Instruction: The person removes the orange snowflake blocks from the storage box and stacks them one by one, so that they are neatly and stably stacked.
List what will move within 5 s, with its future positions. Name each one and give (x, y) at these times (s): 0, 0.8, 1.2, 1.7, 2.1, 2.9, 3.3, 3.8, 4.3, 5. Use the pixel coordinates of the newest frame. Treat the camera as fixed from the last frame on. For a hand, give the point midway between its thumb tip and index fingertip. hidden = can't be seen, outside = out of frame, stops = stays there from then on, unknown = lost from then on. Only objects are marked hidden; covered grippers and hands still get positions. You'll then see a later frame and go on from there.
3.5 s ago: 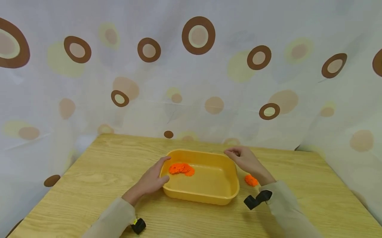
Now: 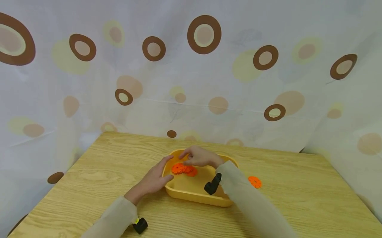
orange snowflake block: (178, 168) (178, 168) (178, 168) (179, 168) (180, 169) (180, 166) (180, 166) (184, 161) (190, 161) (208, 160)
right hand: (186, 160) (182, 165) (183, 166) (183, 166) (185, 166) (186, 165) (185, 165) (189, 159) (195, 160) (211, 158)

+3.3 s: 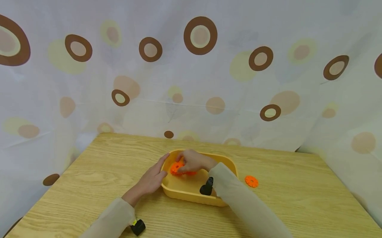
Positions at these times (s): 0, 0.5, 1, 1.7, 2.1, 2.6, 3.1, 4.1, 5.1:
orange snowflake block: (177, 167) (181, 161) (187, 162) (205, 159) (210, 160) (216, 161) (223, 163) (239, 165) (253, 171)
right hand: (183, 165) (186, 159) (192, 160) (208, 158) (213, 159) (218, 160) (226, 162) (242, 163) (255, 171)

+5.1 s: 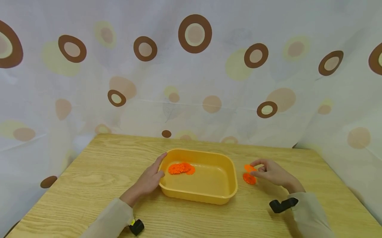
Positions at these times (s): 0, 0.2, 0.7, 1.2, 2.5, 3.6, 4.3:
orange snowflake block: (251, 169) (250, 171) (249, 174) stops
right hand: (252, 168) (252, 169) (251, 172) (251, 173) (252, 177) (250, 176) (250, 175)

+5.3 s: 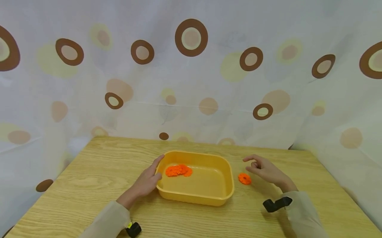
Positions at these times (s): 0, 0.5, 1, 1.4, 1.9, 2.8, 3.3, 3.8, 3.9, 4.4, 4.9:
right hand: (247, 163) (238, 160) (229, 159) (224, 156) (218, 154) (205, 155) (197, 153) (190, 154) (189, 154) (186, 156) (181, 163)

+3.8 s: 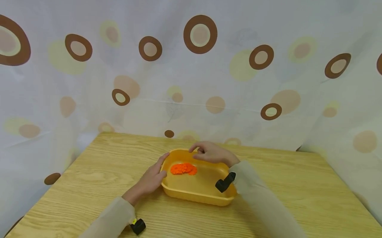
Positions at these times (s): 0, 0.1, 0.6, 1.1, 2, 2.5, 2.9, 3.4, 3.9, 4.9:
right hand: (196, 153) (195, 153) (192, 155) (187, 162) (182, 166) stops

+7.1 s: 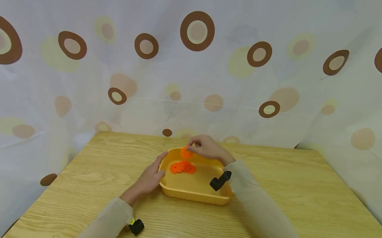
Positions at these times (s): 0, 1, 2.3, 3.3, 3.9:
orange snowflake block: (187, 153) (202, 147) (226, 156) (244, 162) (250, 172)
right hand: (191, 149) (206, 145) (231, 153) (247, 159) (252, 168)

